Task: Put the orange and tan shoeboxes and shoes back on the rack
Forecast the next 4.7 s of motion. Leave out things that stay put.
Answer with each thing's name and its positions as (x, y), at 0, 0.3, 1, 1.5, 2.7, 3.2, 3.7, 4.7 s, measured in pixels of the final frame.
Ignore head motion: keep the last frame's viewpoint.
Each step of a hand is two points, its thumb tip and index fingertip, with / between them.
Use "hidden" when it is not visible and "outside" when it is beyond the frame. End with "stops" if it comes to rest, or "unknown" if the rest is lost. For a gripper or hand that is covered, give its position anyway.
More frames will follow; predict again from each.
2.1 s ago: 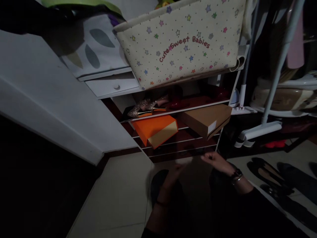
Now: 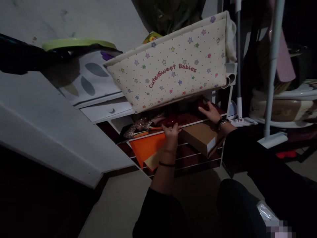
dark red shoe: (170, 121) (173, 121) (177, 122) (181, 123) (180, 109) (182, 110) (184, 111) (185, 111)
right hand: (197, 109)/(202, 98) (204, 101)/(204, 98) (197, 110)/(200, 102) (197, 110)/(200, 104) (196, 109)/(199, 103) (197, 110)/(199, 103) (197, 113)/(198, 103) (197, 118)/(197, 105)

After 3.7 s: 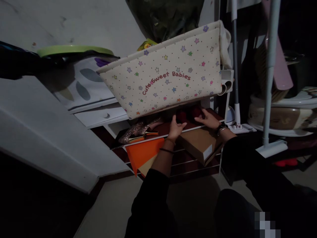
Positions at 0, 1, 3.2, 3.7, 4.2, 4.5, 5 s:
glittery high-heeled shoe: (128, 135) (128, 135) hidden hidden (138, 126) (136, 129) (137, 139)
glittery high-heeled shoe: (145, 128) (145, 128) (162, 124) stops
right hand: (194, 119)/(196, 109) (194, 124)/(194, 111) (158, 131)/(163, 118) stops

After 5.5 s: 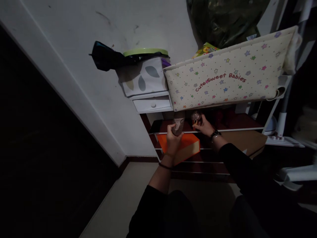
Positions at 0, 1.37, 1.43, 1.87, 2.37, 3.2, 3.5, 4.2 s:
glittery high-heeled shoe: (178, 126) (172, 139) (169, 139) (173, 123) (179, 122) (186, 120) stops
left hand: (184, 133)/(176, 126) (175, 156)/(165, 148) (173, 154)/(162, 145) (180, 126)/(170, 121) unknown
right hand: (192, 126)/(196, 116) (195, 117)/(197, 116) (197, 117)/(202, 114) (189, 122)/(195, 116) (193, 125)/(197, 115) (194, 127)/(199, 114) (194, 127)/(200, 114) (271, 138)/(279, 133)

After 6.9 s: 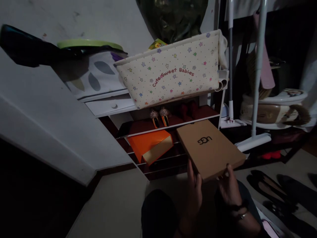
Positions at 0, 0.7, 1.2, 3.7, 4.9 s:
orange shoebox: (151, 145) (151, 145) (151, 145) (149, 182) (156, 149)
tan shoebox: (209, 148) (196, 135) (195, 132) (196, 135) (196, 135)
left hand: (199, 174)/(191, 161) (186, 146)/(179, 142) (182, 139)/(178, 136) (149, 196)/(148, 189) (144, 157)/(146, 154)
right hand: (228, 166)/(222, 160) (210, 141)/(214, 132) (206, 139)/(215, 129) (174, 208)/(180, 181) (169, 166)/(178, 153)

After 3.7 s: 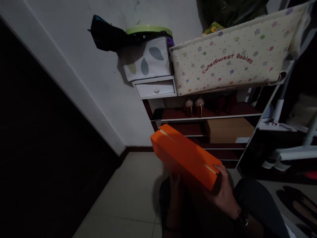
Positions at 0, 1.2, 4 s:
orange shoebox: (186, 159) (188, 135) (186, 130)
left hand: (179, 172)/(176, 167) (175, 139)/(175, 138) unknown
right hand: (203, 188)/(213, 167) (196, 152)/(205, 144) unknown

